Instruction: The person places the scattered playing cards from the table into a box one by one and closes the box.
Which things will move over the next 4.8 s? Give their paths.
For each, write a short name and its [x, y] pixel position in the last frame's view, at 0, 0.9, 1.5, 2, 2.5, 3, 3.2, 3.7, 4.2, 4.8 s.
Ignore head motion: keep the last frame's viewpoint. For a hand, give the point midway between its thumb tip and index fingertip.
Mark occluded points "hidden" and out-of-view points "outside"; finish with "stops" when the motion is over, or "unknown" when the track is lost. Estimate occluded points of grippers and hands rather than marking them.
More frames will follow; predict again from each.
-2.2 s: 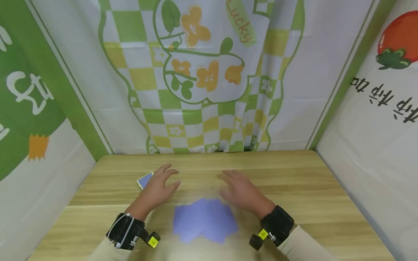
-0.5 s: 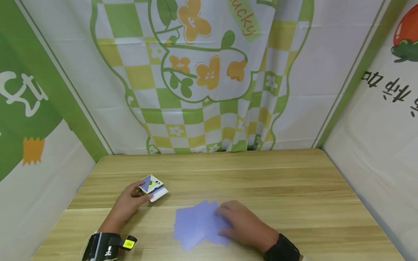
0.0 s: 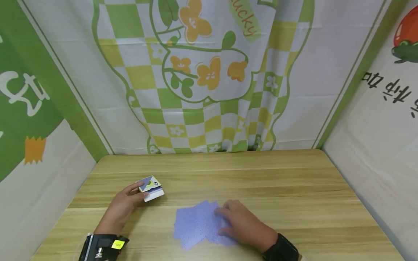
playing card box: [151, 188] [162, 191] [171, 184] [176, 182] [178, 179] [180, 179] [183, 180] [188, 183] [187, 183] [180, 180]
blue-backed playing card: [220, 225] [225, 221] [209, 204] [203, 201] [192, 199] [190, 195] [191, 196] [193, 197] hidden hidden
left hand: [142, 186] [155, 190] [165, 188] [171, 187] [173, 187] [175, 188] [177, 188] [181, 190] [181, 189] [174, 186]
right hand: [211, 219] [215, 218] [205, 197] [199, 192] [194, 194] [192, 193] [193, 196] [196, 195] [204, 191] [203, 201]

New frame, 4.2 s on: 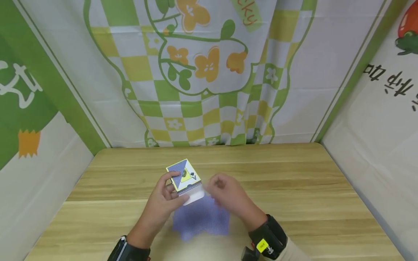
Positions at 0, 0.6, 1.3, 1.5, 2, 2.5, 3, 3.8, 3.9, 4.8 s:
playing card box: [184, 178] [178, 175] stops
blue-backed playing card: hidden [186, 218] [183, 217] [182, 219] [185, 229] [189, 236] [191, 242] [190, 247] [188, 247] [195, 207]
left hand: [179, 184] [171, 180] stops
right hand: [202, 186] [201, 195] [171, 212] [172, 215] [175, 227] [182, 235] [182, 239] [184, 246] [184, 251] [194, 202]

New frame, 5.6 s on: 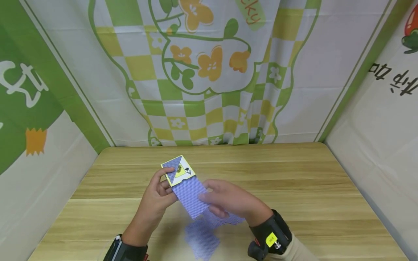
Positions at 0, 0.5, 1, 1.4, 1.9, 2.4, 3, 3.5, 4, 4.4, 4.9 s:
playing card box: [178, 172] [179, 172] [182, 173] [182, 173] [183, 173] [187, 178] stops
left hand: [172, 179] [173, 179] [175, 181] [176, 182] [177, 182] stops
right hand: [193, 195] [191, 192] [193, 192] [194, 186] [191, 190] [199, 183] [211, 183] [223, 201] [220, 204] [221, 205] [219, 201]

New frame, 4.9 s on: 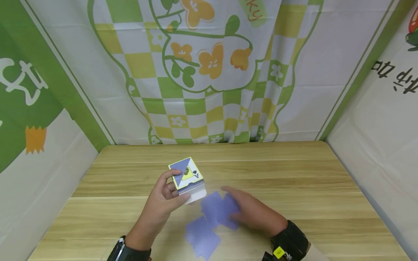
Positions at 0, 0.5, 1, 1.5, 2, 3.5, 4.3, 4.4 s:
playing card box: [187, 177] [188, 178] [189, 178] [190, 179] [192, 180] [204, 187] stops
blue-backed playing card: [229, 211] [226, 216] [220, 223] [218, 209] [212, 213] [209, 203] hidden hidden
left hand: [180, 183] [180, 183] [181, 184] [182, 184] [185, 186] [196, 195] stops
right hand: [219, 199] [219, 208] [214, 213] [215, 206] [213, 211] [215, 200] [218, 200] [219, 199]

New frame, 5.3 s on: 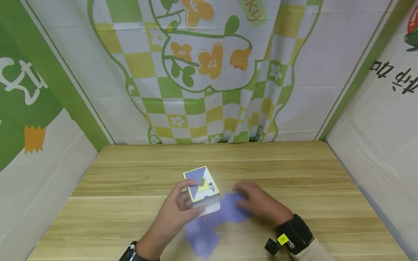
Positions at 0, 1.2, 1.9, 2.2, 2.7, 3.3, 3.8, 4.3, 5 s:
blue-backed playing card: [236, 207] [233, 213] [236, 221] [237, 224] [238, 227] [237, 229] [238, 232] [235, 223] [236, 189]
blue-backed playing card: hidden hidden hidden hidden [250, 236] [251, 238] [252, 239] [246, 234] [243, 223]
right hand: [229, 194] [223, 210] [224, 215] [225, 216] [224, 217] [226, 222] [225, 225] [227, 212] [229, 185]

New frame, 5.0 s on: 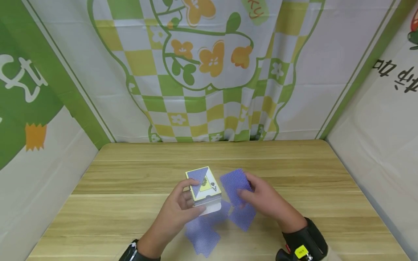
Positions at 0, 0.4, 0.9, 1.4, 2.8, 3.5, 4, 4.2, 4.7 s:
playing card box: [204, 187] [200, 184] [198, 181] [199, 181] [206, 188] [205, 187] [202, 185] stops
blue-backed playing card: [236, 188] [232, 194] [219, 213] [213, 217] [210, 203] hidden hidden hidden hidden
right hand: [229, 184] [225, 190] [215, 211] [211, 217] [217, 201] [216, 202] [219, 203] [231, 203] [233, 209]

